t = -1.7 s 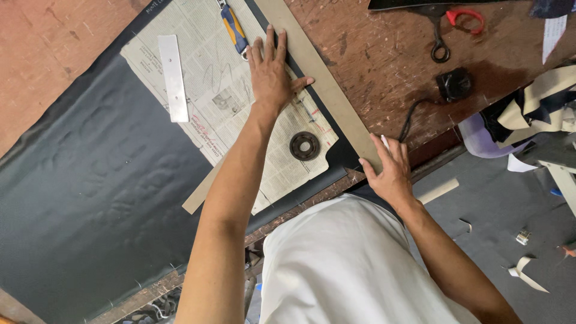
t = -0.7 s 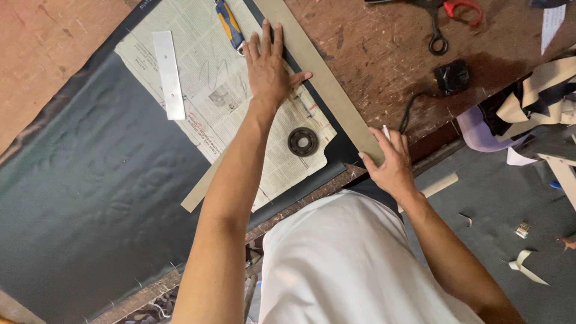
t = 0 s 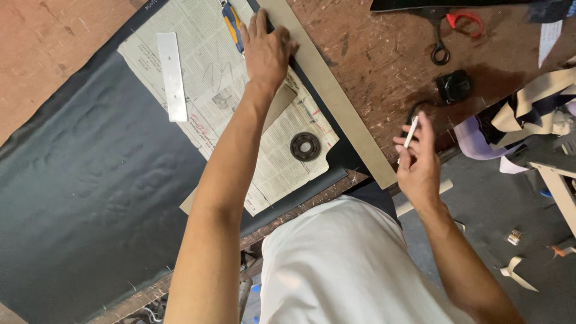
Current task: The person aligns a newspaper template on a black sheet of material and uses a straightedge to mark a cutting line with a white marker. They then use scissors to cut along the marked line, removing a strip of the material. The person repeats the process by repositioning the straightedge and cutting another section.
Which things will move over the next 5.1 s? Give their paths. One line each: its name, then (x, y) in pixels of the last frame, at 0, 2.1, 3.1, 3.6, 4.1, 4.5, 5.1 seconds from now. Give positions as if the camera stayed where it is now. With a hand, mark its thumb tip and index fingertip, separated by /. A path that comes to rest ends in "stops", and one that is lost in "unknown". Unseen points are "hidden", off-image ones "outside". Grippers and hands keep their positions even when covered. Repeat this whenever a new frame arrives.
long tan straightedge: (324, 79) hidden (310, 35) (309, 20) (289, 15) (304, 28) (303, 9)
white marker pencil: (411, 132) hidden (276, 38) (292, 34) (349, 88) (390, 126) (424, 100)
right hand: (401, 148)/(415, 118) (304, 107)/(300, 83) (282, 30)/(280, 31) (292, 24)/(297, 23) outside (373, 165)/(385, 137) (395, 144)/(415, 110)

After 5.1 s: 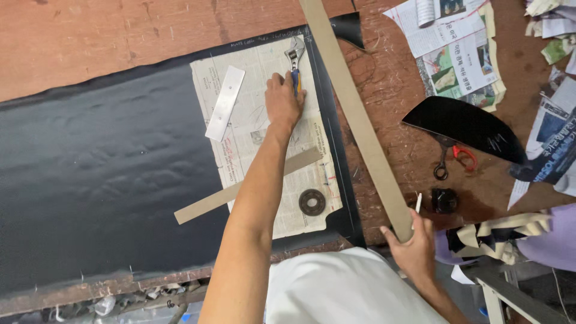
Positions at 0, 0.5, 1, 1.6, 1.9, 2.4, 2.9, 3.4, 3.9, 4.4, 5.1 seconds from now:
long tan straightedge: (349, 97) (373, 59) (218, 30) (197, 46) (195, 48) (193, 51) (191, 57) (192, 50) (185, 49) (177, 52) (197, 64)
white marker pencil: (419, 204) (470, 138) (347, 0) (315, 5) (320, 5) (317, 3) (316, 6) (319, 5) (323, 1) (313, 0) (323, 5)
left hand: (303, 93)/(288, 72) (298, 97)/(290, 74) (210, 77)/(205, 63) (202, 83)/(199, 72) (203, 84)/(199, 73) (205, 84)/(201, 75) (205, 85)/(202, 73) (205, 84)/(200, 71) (206, 85)/(163, 71) (207, 86)/(161, 74) (207, 84)/(158, 78)
right hand: (385, 230)/(409, 209) (442, 166)/(463, 150) (352, 46)/(347, 22) (319, 41)/(311, 12) (332, 35)/(320, 14) (334, 31)/(321, 12) (337, 31)/(324, 19) (333, 32)/(326, 18) (339, 26)/(329, 15) (332, 21)/(322, 20) (332, 34)/(329, 18)

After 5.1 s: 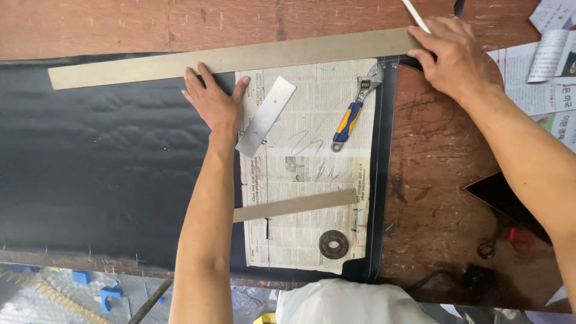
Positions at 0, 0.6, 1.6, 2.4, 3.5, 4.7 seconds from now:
long tan straightedge: (243, 58) (242, 46) (245, 41) stops
white marker pencil: (415, 15) (420, 16) (426, 17) (431, 22) (432, 20) hidden
left hand: (250, 80)/(196, 63) (248, 81)/(198, 52) (241, 70)/(197, 46) stops

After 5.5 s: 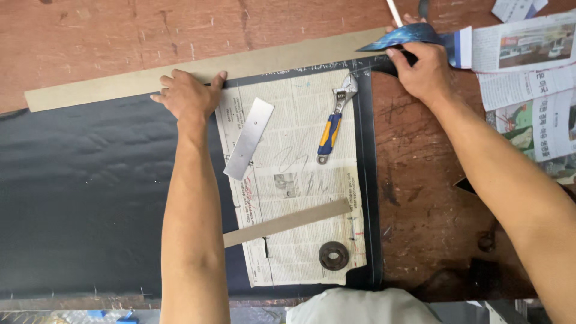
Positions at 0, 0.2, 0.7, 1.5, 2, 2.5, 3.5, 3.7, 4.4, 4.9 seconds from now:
long tan straightedge: (223, 67) (217, 68) (211, 70) (216, 68) (186, 135) stops
white marker pencil: (394, 13) outside (282, 78) (370, 63) (414, 188) (431, 242) (433, 229) (433, 229) (433, 229) hidden
red and black handled scissors: (488, 237) (488, 237) (488, 237) (488, 237) (488, 237) (488, 237) (501, 230) (507, 241) outside outside
left hand: (224, 77)/(176, 80) (228, 75)/(180, 76) (232, 77)/(183, 72) (231, 79)/(181, 72) (215, 99)/(182, 90) (328, 269)/(322, 255) (338, 271)/(356, 239) (341, 270)/(358, 237) stops
right hand: (389, 50)/(388, 37) (397, 31)/(388, 24) (307, 86)/(293, 79) (395, 76)/(385, 68) (436, 202)/(424, 185) (430, 229)/(426, 229) (490, 237)/(507, 217) (494, 241)/(520, 212) outside outside

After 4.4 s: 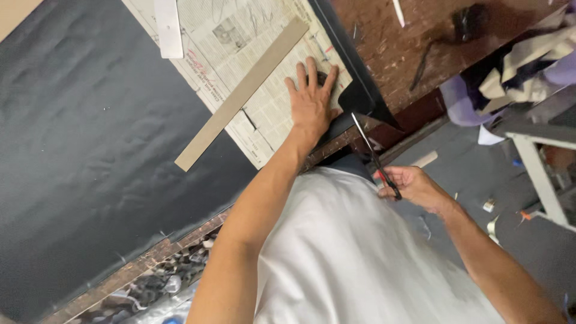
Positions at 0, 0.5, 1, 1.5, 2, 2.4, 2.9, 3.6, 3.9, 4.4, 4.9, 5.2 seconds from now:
red and black handled scissors: (373, 156) (375, 160) (372, 157) (370, 154) (369, 152) (367, 150) (362, 150) (329, 157) (321, 150) (321, 134) (321, 128) (322, 126)
left hand: (338, 114)/(335, 64) (336, 118)/(335, 68) (337, 119)/(335, 67) (336, 120)/(335, 67) (336, 119)/(335, 68) (332, 110)/(334, 68) (330, 105)/(340, 76) (327, 106)/(340, 84) (325, 109)/(336, 88) (315, 103)/(343, 82) (308, 104)/(342, 83) (315, 105)/(341, 81)
right hand: (380, 192)/(375, 177) (375, 192)/(372, 178) (372, 188)/(371, 175) (370, 185)/(371, 173) (368, 183)/(369, 173) (363, 181)/(365, 171) (354, 182)/(357, 174) (313, 178)/(314, 173) (300, 170)/(303, 167) (296, 153)/(298, 154) (294, 140)/(295, 147) (294, 136)/(296, 144)

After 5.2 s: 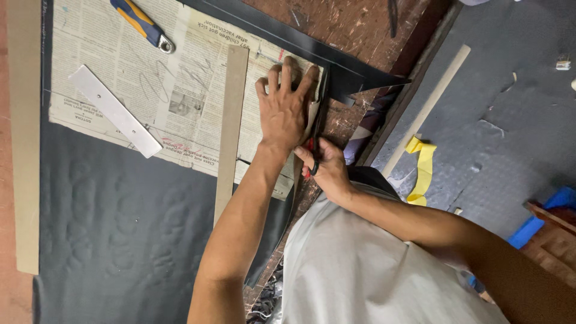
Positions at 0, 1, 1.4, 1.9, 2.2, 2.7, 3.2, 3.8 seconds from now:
short tan cardboard strip: (230, 137) (230, 137) (230, 137) (230, 137) (223, 140) (213, 142) outside outside
blue and yellow adjustable wrench: (131, 14) (131, 14) (131, 14) (131, 14) (131, 14) (131, 14) (131, 14) outside
red and black handled scissors: (317, 129) (336, 113) (390, 119) (361, 8) outside stops
left hand: (300, 105)/(312, 67) (301, 87)/(307, 63) (279, 102)/(270, 77) (250, 174)/(228, 171) (230, 178)/(200, 175) (225, 176)/(218, 174) (255, 5)/outside (141, 114)/(108, 116)
right hand: (297, 149)/(303, 154) (312, 145)/(319, 140) (370, 149)/(376, 140) (389, 41)/outside (367, 10)/outside outside outside outside

